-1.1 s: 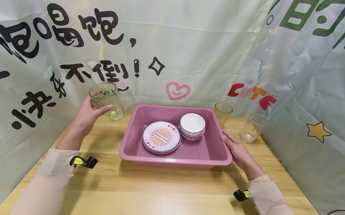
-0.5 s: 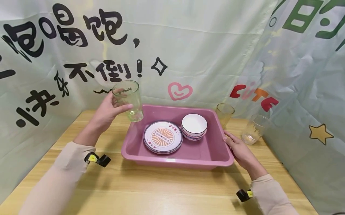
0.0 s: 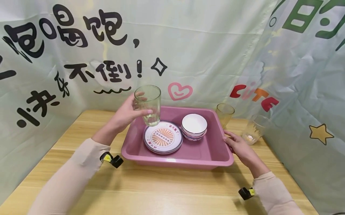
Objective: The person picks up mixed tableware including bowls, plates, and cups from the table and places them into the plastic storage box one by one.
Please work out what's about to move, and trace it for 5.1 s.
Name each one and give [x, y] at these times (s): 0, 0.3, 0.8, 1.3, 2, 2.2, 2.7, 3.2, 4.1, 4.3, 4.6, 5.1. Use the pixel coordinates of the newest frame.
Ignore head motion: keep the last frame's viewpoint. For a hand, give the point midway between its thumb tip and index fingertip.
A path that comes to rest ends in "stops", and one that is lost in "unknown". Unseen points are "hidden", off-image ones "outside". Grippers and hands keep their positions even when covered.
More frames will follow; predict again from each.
green translucent cup: [149, 105] [158, 106] [173, 113] [182, 117] [190, 120] [192, 121] [195, 125] [193, 129] [191, 140] stops
left hand: [150, 101] [159, 103] [175, 109] [185, 112] [194, 115] [196, 116] [201, 119] [197, 124] [193, 134] [193, 136] stops
right hand: [227, 134] [229, 130] [224, 118] [211, 114] [202, 112] [202, 112] [205, 117] [203, 123] [201, 134] [201, 136] [201, 139] [201, 140]

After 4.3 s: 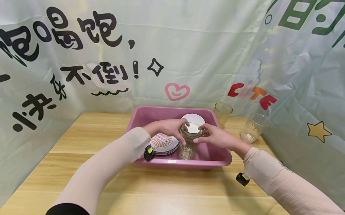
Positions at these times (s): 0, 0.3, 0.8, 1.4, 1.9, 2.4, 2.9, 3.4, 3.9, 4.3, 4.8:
left hand: [191, 136] [190, 138] [190, 138] [189, 136] [179, 130] [159, 124] [139, 122] [133, 124] stops
right hand: [198, 136] [199, 139] [198, 140] [200, 138] [207, 135] [217, 131] [229, 125] [245, 121] [264, 122] [270, 122] [268, 123]

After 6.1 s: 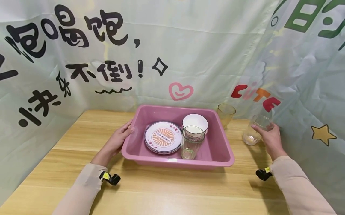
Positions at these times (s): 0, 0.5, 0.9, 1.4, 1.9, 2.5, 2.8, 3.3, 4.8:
clear colorless cup: [257, 130] [257, 130] [256, 128] [254, 125] [249, 122] [244, 117] [241, 115] [236, 112] [211, 108]
left hand: [136, 123] [136, 124] [136, 123] [136, 123] [136, 123] [136, 121] [139, 116] [153, 107] [197, 93]
right hand: [267, 125] [268, 124] [267, 121] [263, 118] [258, 113] [253, 109] [248, 107] [240, 103] [215, 96]

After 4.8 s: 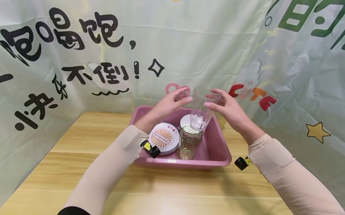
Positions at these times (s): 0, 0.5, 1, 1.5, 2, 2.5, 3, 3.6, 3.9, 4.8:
clear colorless cup: [203, 109] [199, 111] [195, 114] [192, 121] [191, 125] [191, 128] stops
left hand: [193, 93] [196, 93] [193, 99] [190, 107] [190, 114] [190, 118] [190, 122] [189, 124] [189, 123] [157, 123]
right hand: [211, 96] [206, 97] [202, 101] [199, 109] [198, 116] [197, 121] [197, 124] [197, 126] [198, 126] [215, 128]

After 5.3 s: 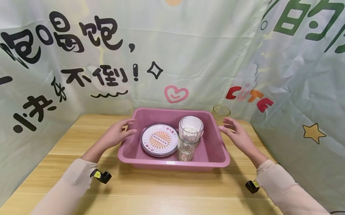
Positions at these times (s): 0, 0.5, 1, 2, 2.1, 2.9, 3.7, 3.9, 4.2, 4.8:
amber translucent cup: [220, 115] [220, 115] [220, 115] [220, 115] [219, 115] [219, 115] [221, 114] [222, 114] [224, 114] [227, 112]
right hand: [226, 123] [232, 119] [233, 117] [229, 116] [226, 114] [225, 113] [228, 111] [229, 111] [232, 109] [236, 106]

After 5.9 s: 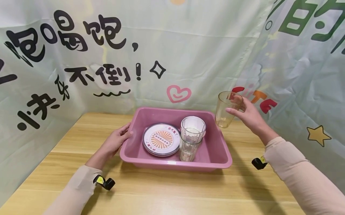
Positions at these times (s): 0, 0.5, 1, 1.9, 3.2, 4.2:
amber translucent cup: [227, 109] [222, 108] [218, 104] [212, 95] [201, 104] [198, 114]
left hand: [134, 127] [136, 121] [152, 106] [186, 85] [201, 91] [198, 103]
right hand: [234, 102] [229, 100] [226, 95] [221, 85] [209, 92] [205, 104]

